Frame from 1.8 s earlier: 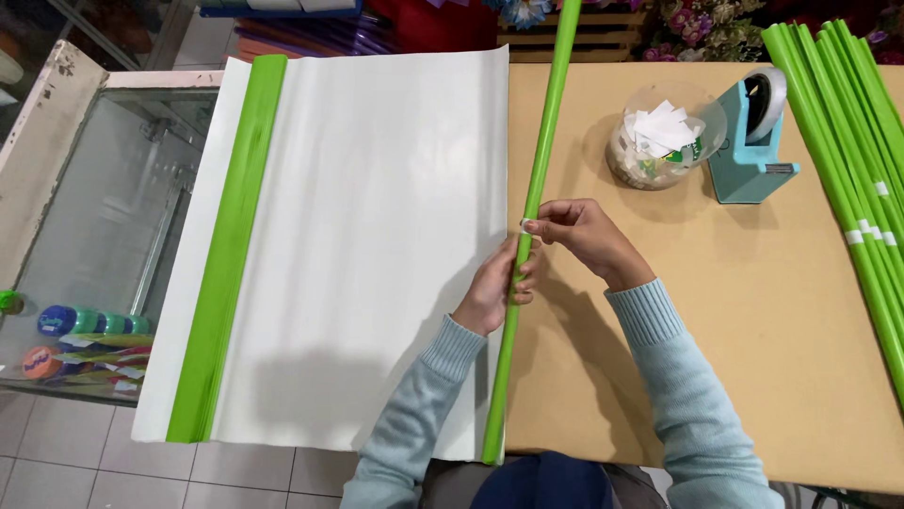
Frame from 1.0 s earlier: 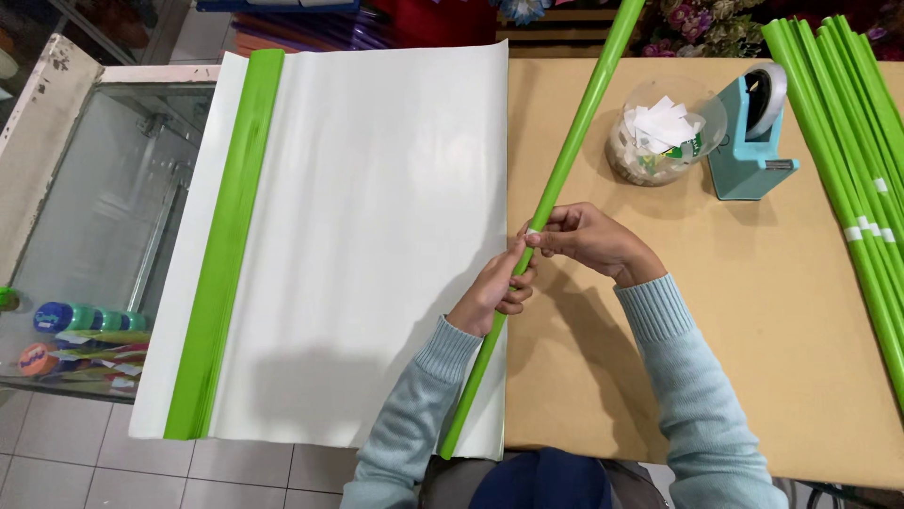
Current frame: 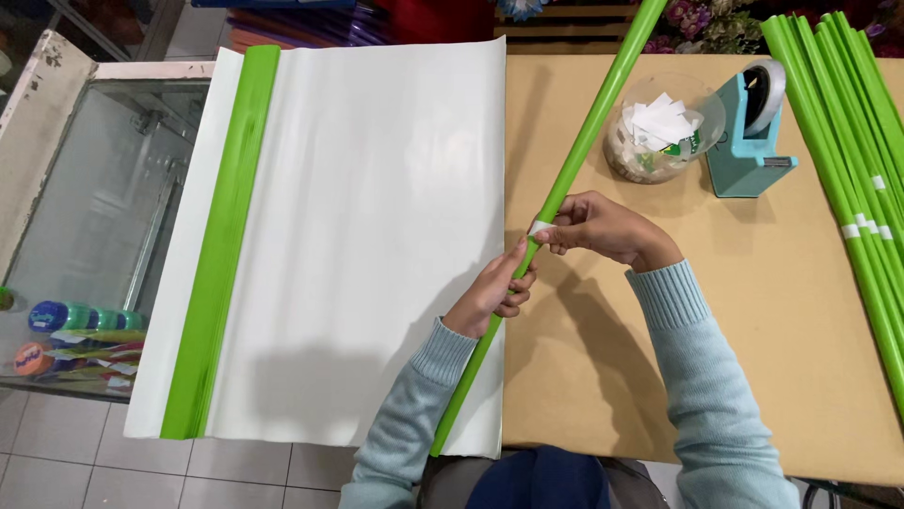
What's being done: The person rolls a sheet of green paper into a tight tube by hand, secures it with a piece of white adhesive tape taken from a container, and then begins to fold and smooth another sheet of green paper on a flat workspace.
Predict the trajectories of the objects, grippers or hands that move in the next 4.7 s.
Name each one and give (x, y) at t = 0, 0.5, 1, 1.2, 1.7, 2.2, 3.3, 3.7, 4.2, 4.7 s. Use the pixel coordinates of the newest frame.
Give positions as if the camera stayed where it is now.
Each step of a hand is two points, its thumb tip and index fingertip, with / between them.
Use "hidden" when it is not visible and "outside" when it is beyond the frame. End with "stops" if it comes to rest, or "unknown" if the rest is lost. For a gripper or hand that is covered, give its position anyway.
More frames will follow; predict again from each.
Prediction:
rolled green paper tube: (542, 222) (539, 225) (536, 225) (534, 224) (531, 221) (550, 216) (582, 222) (581, 225) (576, 228) (575, 231)
small white tape strip: (540, 228) (540, 233) (533, 232) (531, 234) (544, 235) (557, 210) (604, 226) (587, 235) (571, 246) (579, 244)
left hand: (524, 236)/(535, 266) (520, 233)/(536, 261) (521, 228)/(532, 258) (522, 229)/(533, 261) (508, 242)/(535, 260) (518, 251)/(508, 249) (505, 275)/(538, 248) (510, 274)/(541, 250) stops
right hand: (540, 242)/(529, 226) (537, 245)/(534, 232) (543, 236)/(542, 230) (539, 238)/(538, 235) (559, 243)/(554, 227) (568, 222)/(574, 220) (609, 230)/(616, 226) (591, 235)/(599, 231) (575, 240)/(581, 235) (584, 236)/(593, 232)

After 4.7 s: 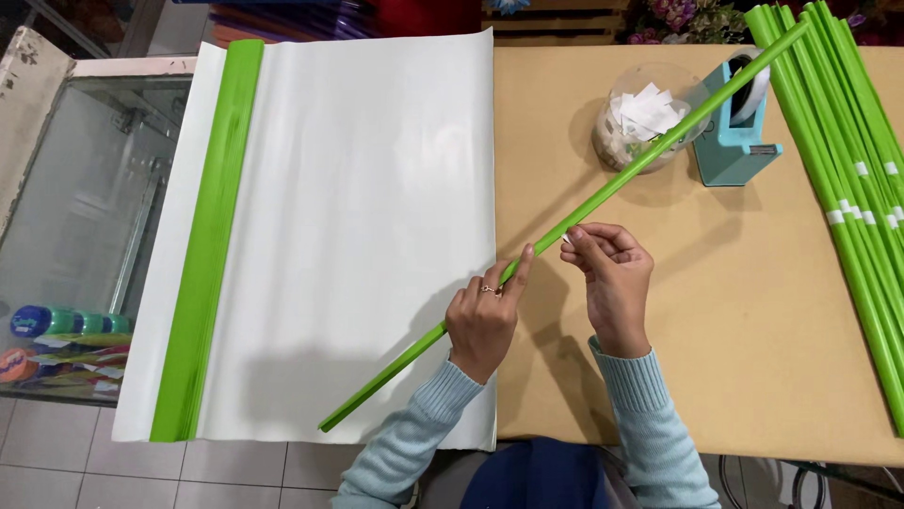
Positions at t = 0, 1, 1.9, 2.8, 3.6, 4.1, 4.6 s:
rolled green paper tube: (564, 226) (584, 236) (559, 235) (549, 237) (537, 232) (542, 230) (550, 232)
small white tape strip: (568, 239) (573, 243) (556, 239) (545, 242) (533, 235) (537, 238) (538, 249)
left hand: (505, 273)/(532, 248) (518, 283)/(532, 260) (532, 273)/(546, 236) (524, 269)/(533, 251) (527, 244)/(530, 261) (534, 237)/(534, 264) (539, 252)/(530, 279)
right hand: (572, 230)/(581, 226) (578, 246)/(571, 230) (557, 243)/(554, 230) (550, 244)/(549, 234) (534, 239)/(535, 230) (622, 194)/(625, 189) (750, 131)/(745, 146)

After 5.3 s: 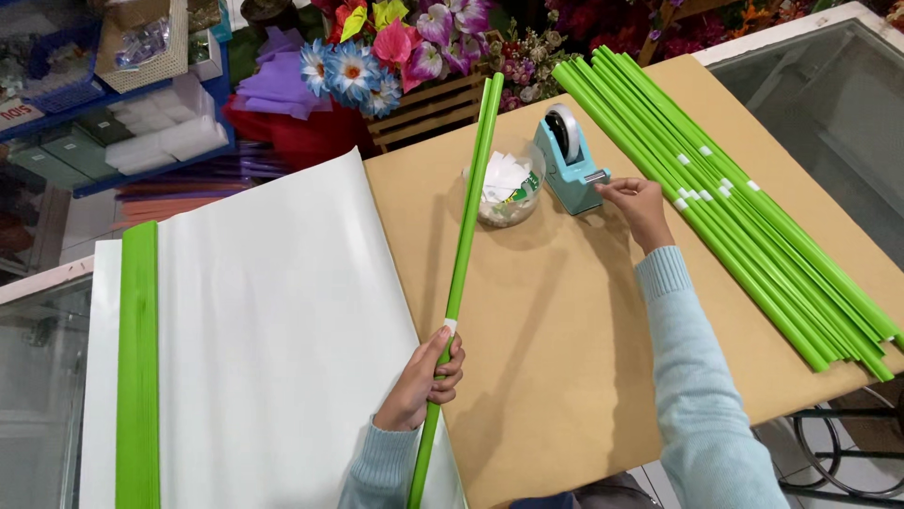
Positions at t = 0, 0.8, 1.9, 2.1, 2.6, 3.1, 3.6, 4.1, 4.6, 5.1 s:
rolled green paper tube: (453, 305) (408, 340) (418, 337) (417, 338) (414, 344) (418, 340) (419, 338) (435, 330) (507, 267) (760, 137)
small white tape strip: (449, 325) (444, 337) (450, 333) (449, 331) (448, 337) (450, 336) (450, 331) (455, 326) (507, 264) (724, 115)
left hand: (451, 327)/(452, 354) (447, 338)/(456, 362) (454, 346)/(459, 357) (457, 345)/(459, 350) (456, 345)/(455, 357) (441, 325)/(460, 359) (442, 320)/(452, 355) (452, 322)/(448, 355) (470, 391)/(470, 416) (493, 393)/(502, 384)
right hand: (595, 187)/(600, 191) (509, 314)/(509, 302) (455, 339)/(473, 285) (445, 333)/(467, 288) (463, 341)/(466, 300) (462, 342)/(462, 320) (462, 335)/(463, 329) (458, 332)/(457, 316) (518, 261)/(509, 269) (718, 174)/(698, 193)

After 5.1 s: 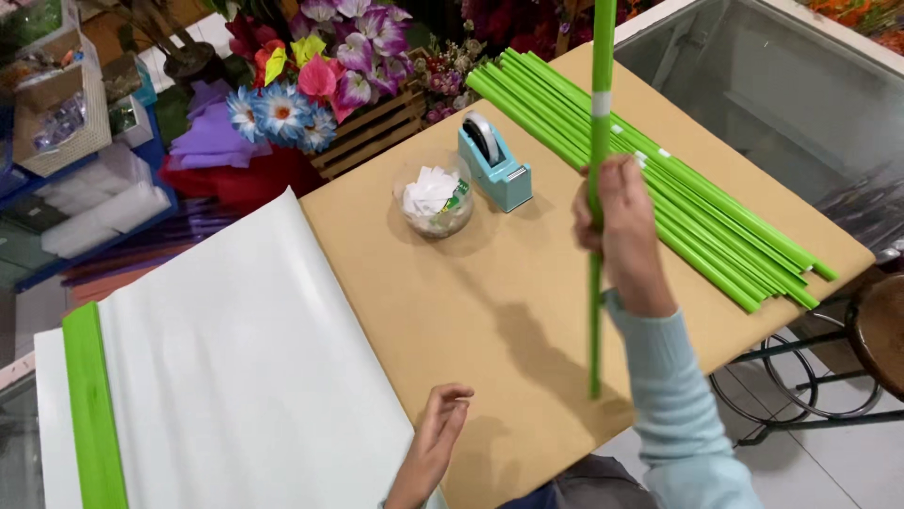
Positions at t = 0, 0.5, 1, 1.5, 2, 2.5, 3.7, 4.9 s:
rolled green paper tube: (600, 127) (634, 159) (590, 140) stops
small white tape strip: (600, 103) (612, 137) (602, 133) stops
green paper sheet with white back: (247, 403) (247, 403) (247, 403) (253, 432) (249, 432) (251, 426) (373, 363) (383, 320)
left hand: (461, 407)/(469, 395) (421, 456)/(432, 450) (440, 467)/(413, 446) (420, 461)/(396, 456) (414, 458)/(400, 441) (416, 447)/(402, 427) (408, 496)/(330, 467) (389, 323)/(361, 308)
right hand: (608, 158)/(598, 178) (652, 181)/(632, 162) (620, 183)/(621, 157) (520, 243)/(517, 229) (423, 251)/(454, 222) (370, 403)/(387, 395) (402, 220)/(415, 221) (322, 338)/(320, 332)

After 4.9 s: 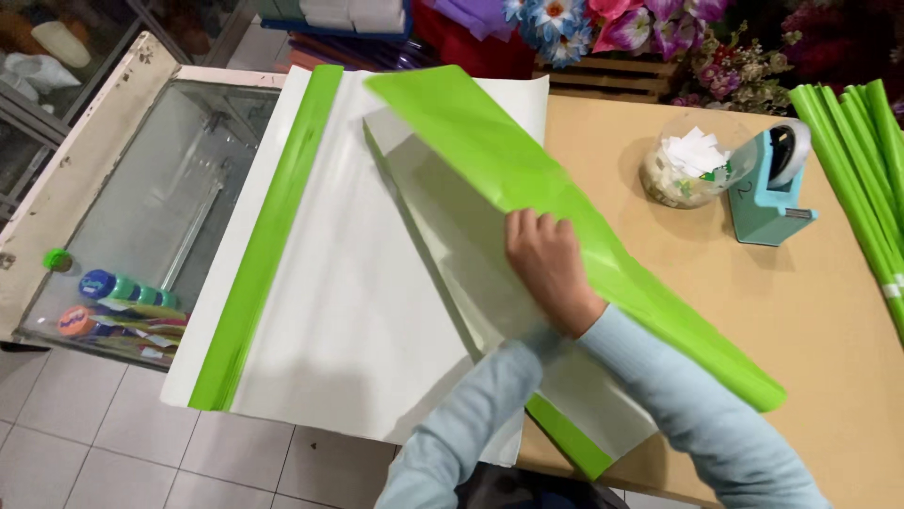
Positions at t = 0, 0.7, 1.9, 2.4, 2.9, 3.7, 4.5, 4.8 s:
green paper sheet with white back: (551, 254) (532, 290) (557, 303) (549, 318) (544, 341) (534, 338) (533, 346) (532, 328)
left hand: (583, 262)/(556, 232) (431, 250)/(428, 251) (334, 164)/(326, 164) (364, 189)/(341, 175) (347, 227)/(352, 234) (347, 217)/(340, 202) (346, 210)/(331, 188) (524, 438)/(559, 398)
right hand: (523, 232)/(525, 225) (734, 392)/(735, 388) (755, 311)/(753, 299) (769, 317)/(773, 303) (786, 309)/(771, 311) (764, 336)/(745, 302) (721, 439)/(712, 441) (722, 429)/(716, 432)

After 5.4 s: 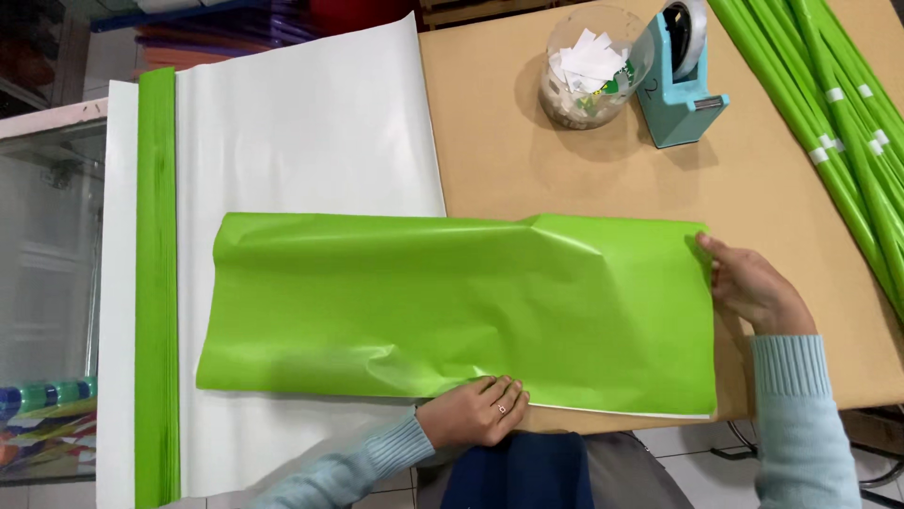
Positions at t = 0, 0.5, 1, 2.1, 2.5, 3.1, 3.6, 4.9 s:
green paper sheet with white back: (466, 308) (480, 297) (480, 303) (480, 301) (475, 266) (519, 261) (519, 251) (492, 272)
left hand: (517, 406)/(524, 395) (522, 394)/(532, 384) (533, 408)/(539, 395) (539, 395)/(545, 387) (534, 355)/(540, 340) (347, 345)/(331, 323) (306, 358)/(284, 364) (292, 376)/(298, 374)
right hand: (698, 240)/(683, 250) (704, 220)/(710, 237) (538, 228)/(540, 219) (532, 188)/(540, 188) (559, 348)/(552, 331) (607, 329)/(599, 329) (628, 321)/(617, 305) (389, 377)/(353, 375)

